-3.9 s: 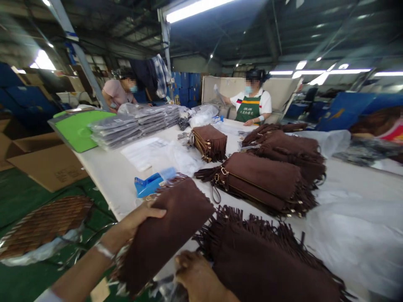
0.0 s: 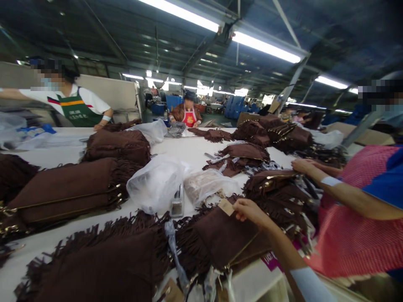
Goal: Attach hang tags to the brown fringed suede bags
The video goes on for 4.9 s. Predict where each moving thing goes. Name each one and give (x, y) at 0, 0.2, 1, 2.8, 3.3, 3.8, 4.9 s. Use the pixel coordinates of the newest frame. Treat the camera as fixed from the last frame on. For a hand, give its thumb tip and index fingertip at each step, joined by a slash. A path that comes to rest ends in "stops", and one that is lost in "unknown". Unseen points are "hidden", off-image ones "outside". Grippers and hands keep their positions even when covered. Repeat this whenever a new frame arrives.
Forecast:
brown cardboard hang tag: (226, 206) (214, 227) (150, 281) hidden outside outside hidden
right hand: (230, 206)/(234, 211) (221, 223)/(226, 229) (155, 266)/(164, 268) (167, 220)/(170, 208) outside outside outside

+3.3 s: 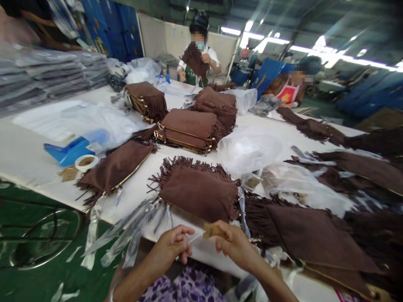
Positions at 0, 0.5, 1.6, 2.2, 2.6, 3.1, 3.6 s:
white tag string fastener: (195, 237) (189, 238) (169, 228) (165, 196) (161, 201) (156, 203) (156, 204)
left hand: (192, 240)/(193, 234) (174, 244)/(176, 241) (167, 222)/(172, 223) (155, 204)/(156, 206) (154, 212)/(158, 208) (142, 213)/(149, 207) (143, 212)/(147, 214)
right hand: (211, 239)/(208, 238) (214, 239)/(209, 235) (175, 233)/(171, 236) (170, 195)/(170, 200) (167, 200)/(168, 205) (164, 203)/(164, 207) (161, 204)/(164, 209)

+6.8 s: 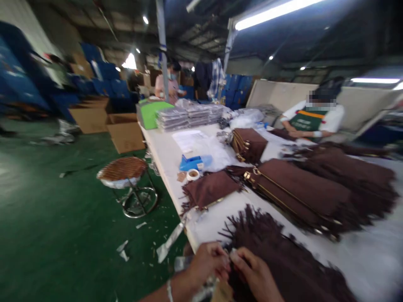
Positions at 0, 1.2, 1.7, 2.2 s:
brown cardboard hang tag: (222, 291) hidden hidden (195, 247)
white tag string fastener: (231, 253) (219, 256) (221, 261) (213, 259)
left hand: (235, 260)/(228, 264) (215, 258)/(222, 254) (222, 264)/(225, 268) (188, 241)/(186, 227)
right hand: (236, 256)/(238, 271) (238, 285)/(230, 287) (229, 279)/(220, 257) outside/(304, 287)

